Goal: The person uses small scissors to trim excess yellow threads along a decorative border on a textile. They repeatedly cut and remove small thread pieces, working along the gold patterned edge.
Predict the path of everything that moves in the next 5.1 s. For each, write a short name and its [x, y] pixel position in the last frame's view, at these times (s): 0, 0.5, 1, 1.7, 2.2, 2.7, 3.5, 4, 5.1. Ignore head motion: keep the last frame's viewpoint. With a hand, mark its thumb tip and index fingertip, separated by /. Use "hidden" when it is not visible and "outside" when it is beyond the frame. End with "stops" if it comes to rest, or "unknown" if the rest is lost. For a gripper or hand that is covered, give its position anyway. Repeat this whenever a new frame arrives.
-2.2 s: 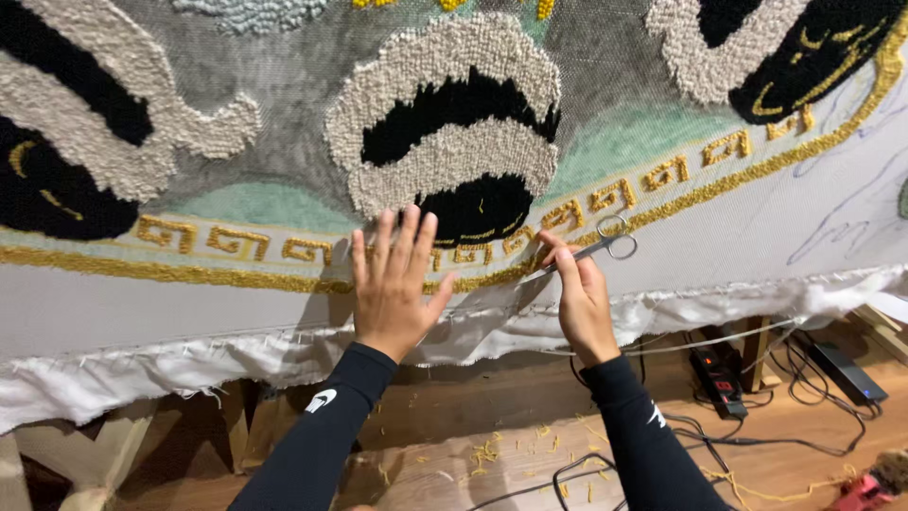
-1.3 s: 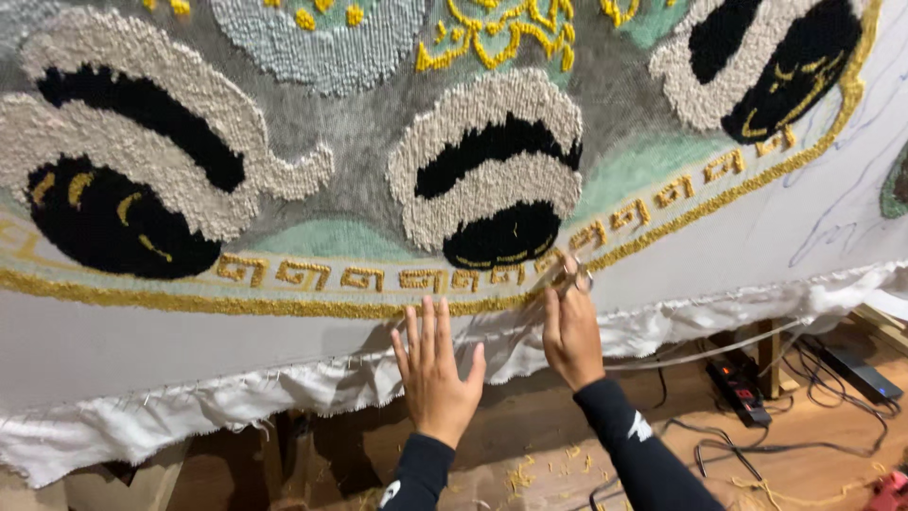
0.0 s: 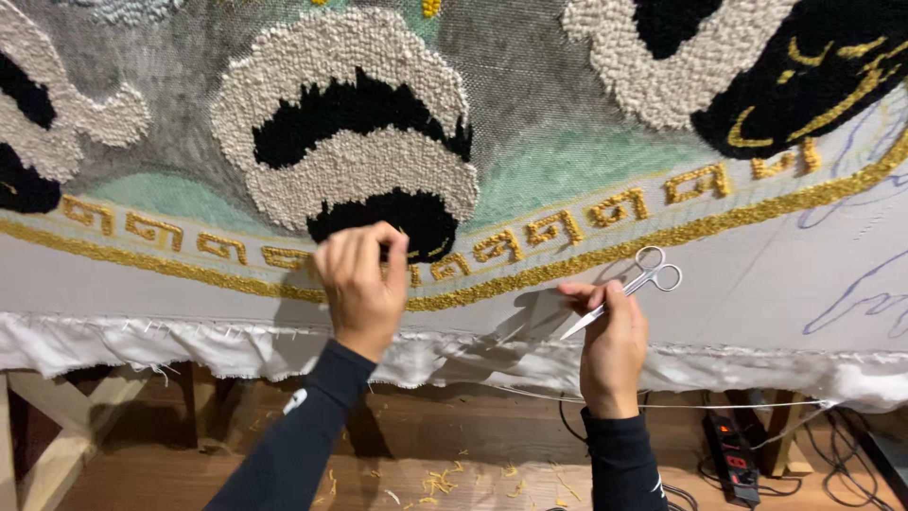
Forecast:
small silver scissors: [621, 292] [628, 286] [629, 272] [625, 270] [636, 279] [614, 286] [599, 281] stops
left hand: [404, 239]/[395, 241] [490, 310]/[488, 280] [495, 313]/[489, 293] [500, 310]/[494, 286] [546, 272]/[542, 212] [542, 258]/[539, 209] [538, 253]/[536, 208] stops
right hand: [619, 286]/[596, 304] [636, 278]/[606, 285] [639, 265]/[606, 265] [617, 261]/[600, 259] [598, 270]/[596, 258] [576, 270]/[578, 256] [559, 264]/[563, 250] [569, 266]/[571, 254] [567, 265]/[567, 255]

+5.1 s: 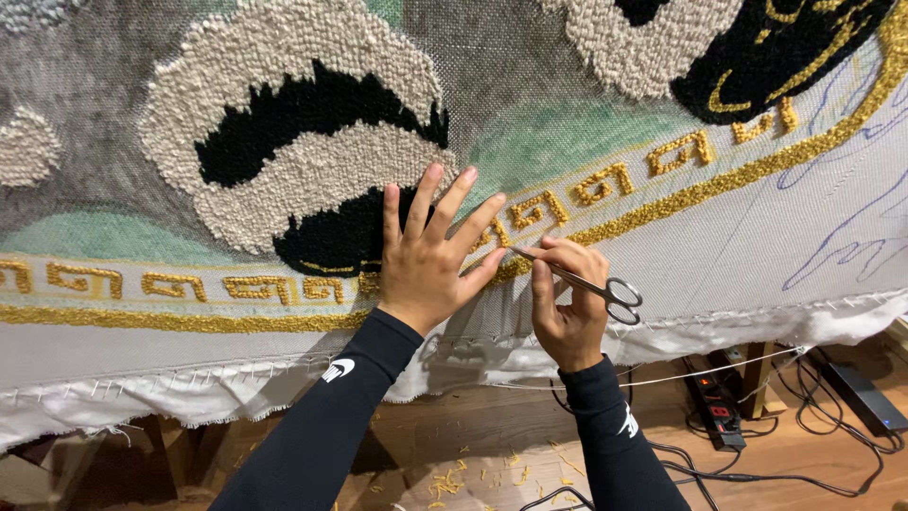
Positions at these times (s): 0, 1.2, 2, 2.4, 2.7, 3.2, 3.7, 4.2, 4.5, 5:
small silver scissors: [576, 280] [570, 279] [574, 279] [568, 277] [571, 281] [561, 277] [564, 278] [567, 279] [557, 276] [564, 280]
left hand: [504, 252]/[502, 200] [502, 249]/[501, 200] [502, 249]/[499, 200] [501, 247]/[499, 198] [504, 248]/[502, 198] [494, 241]/[501, 198] [500, 235]/[498, 200] stops

